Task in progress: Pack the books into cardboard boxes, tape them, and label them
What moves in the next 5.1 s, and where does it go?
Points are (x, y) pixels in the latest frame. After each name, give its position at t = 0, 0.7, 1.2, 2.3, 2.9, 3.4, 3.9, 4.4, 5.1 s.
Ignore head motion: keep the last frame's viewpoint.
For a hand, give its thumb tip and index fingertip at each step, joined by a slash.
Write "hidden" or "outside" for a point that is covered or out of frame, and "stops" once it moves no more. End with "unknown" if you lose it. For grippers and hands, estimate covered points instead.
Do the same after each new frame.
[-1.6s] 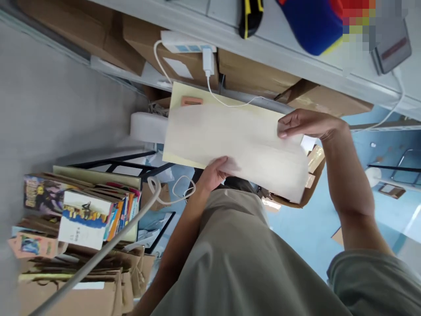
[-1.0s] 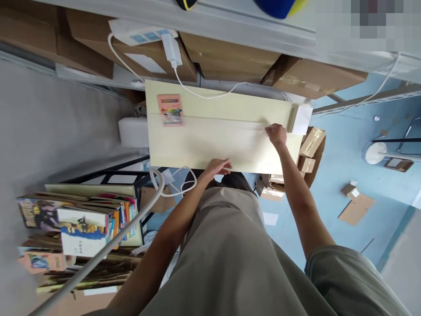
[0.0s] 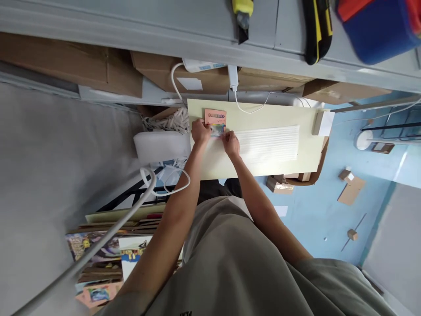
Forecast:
translucent white foam sheet: (250, 145) (235, 142) (239, 143) (241, 142) (248, 141) (265, 144) (261, 144) (260, 143) (258, 141)
small pink booklet: (215, 122) (275, 145) (283, 144) (279, 141) (282, 142) (276, 147) (267, 146) (265, 145) (263, 143)
left hand: (209, 125)/(206, 122) (264, 144)/(258, 144) (269, 145)/(269, 145) (274, 142)/(268, 142) (278, 152)/(279, 147) (271, 155)/(266, 151) (261, 151)/(256, 151) (256, 154)/(255, 151) (255, 149)/(252, 145)
right hand: (222, 136)/(224, 136) (277, 147)/(275, 144) (289, 147)/(286, 149) (282, 147)/(280, 145) (280, 147)/(282, 149) (268, 146)/(267, 143) unknown

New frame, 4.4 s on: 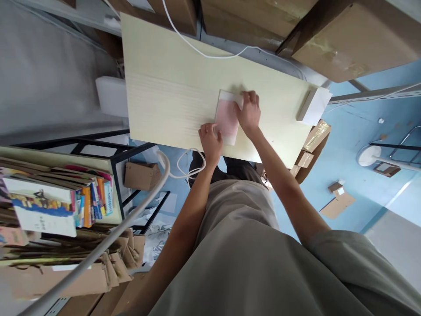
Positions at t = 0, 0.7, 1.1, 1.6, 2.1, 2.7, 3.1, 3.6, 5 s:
translucent white foam sheet: (228, 118) (221, 111) (204, 114) (209, 117) stops
small pink booklet: (227, 118) (221, 112) (204, 116) (209, 118) stops
left hand: (219, 130)/(218, 126) (215, 121)/(214, 116) (192, 116)/(195, 115) (200, 126)/(203, 119) (201, 124)/(203, 120) unknown
right hand: (234, 101)/(237, 100) (221, 122)/(220, 121) (216, 122)/(216, 119) (219, 125)/(219, 124) (226, 118)/(226, 112) unknown

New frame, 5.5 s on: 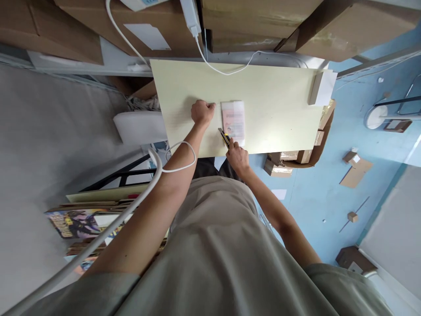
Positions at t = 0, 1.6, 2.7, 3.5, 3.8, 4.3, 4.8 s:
translucent white foam sheet: (234, 121) (234, 121) (279, 119) (256, 120) (240, 114) (241, 114) (237, 117)
small pink booklet: (233, 122) (233, 122) (278, 119) (255, 119) (239, 111) (241, 114) (237, 117)
black and yellow utility knife: (226, 139) outside stops
right hand: (232, 151)/(230, 139) (248, 74)/(247, 72) (292, 120)/(284, 115) (265, 118)/(267, 98) (253, 123)/(244, 117) (253, 121)/(247, 119) (252, 114)/(246, 107)

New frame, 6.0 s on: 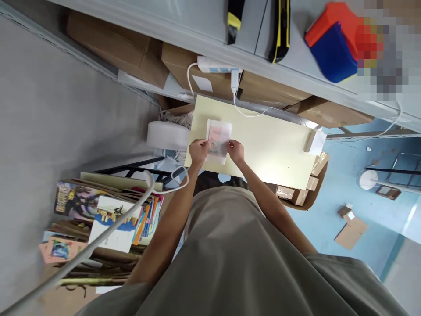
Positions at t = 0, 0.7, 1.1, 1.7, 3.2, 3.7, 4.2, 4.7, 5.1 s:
translucent white foam sheet: (218, 140) (210, 118) stops
small pink booklet: (218, 140) (210, 118) stops
brown cardboard box with white label: (87, 307) (87, 307) (87, 307) (87, 307) outside (226, 206) (258, 156) (263, 160) (264, 162)
left hand: (209, 141)/(211, 141) (195, 125)/(199, 120) (179, 163)/(181, 160) (146, 251)/(149, 243) outside (178, 216)/(177, 183) (237, 152)/(235, 137) (243, 152)/(238, 141) (245, 161)/(239, 145)
right hand: (227, 143)/(224, 144) (218, 130)/(220, 122) (209, 152)/(207, 146) (169, 215)/(168, 209) (132, 272)/(136, 236) (253, 197)/(256, 189) (269, 167)/(269, 159) (284, 164)/(275, 155) (279, 160)/(275, 154)

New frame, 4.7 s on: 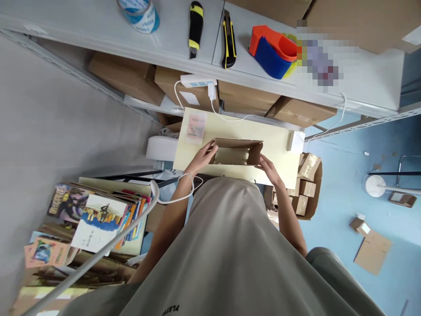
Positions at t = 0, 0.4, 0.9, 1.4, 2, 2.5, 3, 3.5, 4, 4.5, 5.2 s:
orange and blue tape dispenser: (274, 52) (274, 52) (274, 52) (274, 52) (274, 52) (274, 52) (274, 52) (270, 47) (270, 77) (244, 146) (241, 166)
brown cardboard box with white label: (237, 152) (238, 154) (239, 151) (244, 153) (239, 156) (240, 154) (239, 157) (238, 165) (238, 165) (238, 165) (221, 155)
left hand: (218, 146)/(217, 140) (221, 154)/(219, 144) (224, 149)/(218, 136) (227, 171)/(224, 138) (223, 156)/(221, 152) (222, 153)/(221, 149) (221, 153)/(221, 150) (253, 80)/(259, 79) (241, 123)/(240, 122) (237, 168)/(235, 164) (221, 150)/(225, 153)
right hand: (259, 157)/(254, 152) (255, 154)/(255, 152) (256, 152)/(256, 146) (258, 152)/(262, 143) (258, 154)/(257, 150) (255, 155)/(257, 149) (256, 158)/(256, 152) (267, 61)/(277, 44) (257, 94)/(264, 86) (238, 158)/(240, 156) (241, 180)/(251, 171)

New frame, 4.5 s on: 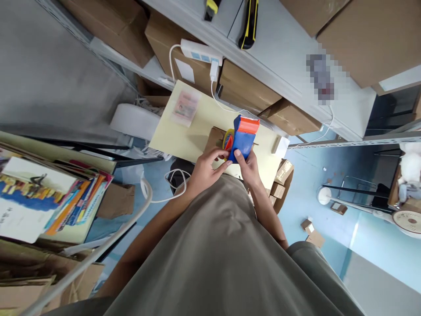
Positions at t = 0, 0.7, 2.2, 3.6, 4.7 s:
orange and blue tape dispenser: (242, 139) (236, 159) (234, 147) (242, 157) (283, 162)
brown cardboard box with white label: (217, 143) (225, 143) (220, 147) (227, 154) (231, 150)
left hand: (232, 160)/(230, 156) (218, 137)/(220, 142) (209, 137)/(209, 145) (220, 156)/(224, 151) (215, 162)/(218, 133)
right hand: (236, 149)/(234, 148) (234, 172)/(243, 166) (221, 145)/(242, 151) (227, 157)/(249, 164) (276, 161)/(286, 166)

